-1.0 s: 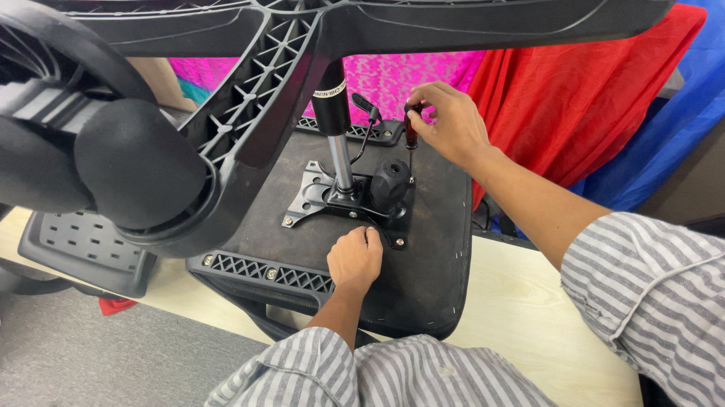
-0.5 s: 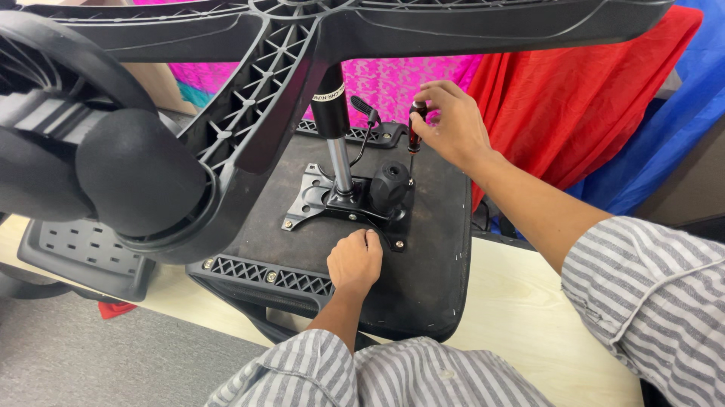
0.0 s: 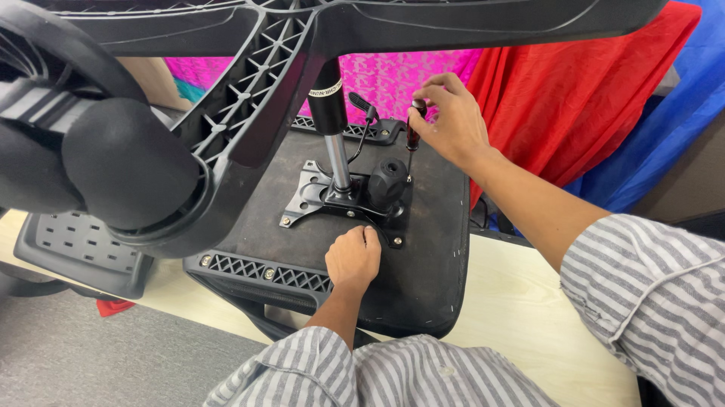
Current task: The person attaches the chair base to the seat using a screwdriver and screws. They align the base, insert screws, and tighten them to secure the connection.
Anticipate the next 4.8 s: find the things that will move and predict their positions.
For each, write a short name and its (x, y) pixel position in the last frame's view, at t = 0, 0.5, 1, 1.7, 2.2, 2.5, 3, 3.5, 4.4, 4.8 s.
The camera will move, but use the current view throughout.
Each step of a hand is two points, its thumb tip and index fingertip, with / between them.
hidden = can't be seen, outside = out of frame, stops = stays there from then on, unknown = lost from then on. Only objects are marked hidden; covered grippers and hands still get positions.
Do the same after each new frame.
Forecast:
right hand: (411, 111)/(416, 97) (414, 111)/(424, 104) (409, 104)/(413, 95) (417, 112)/(414, 93) (397, 104)/(421, 100) (400, 121)/(418, 109) (399, 114)/(415, 101) (409, 108)/(412, 74) (404, 114)/(410, 98) (415, 103)/(420, 81)

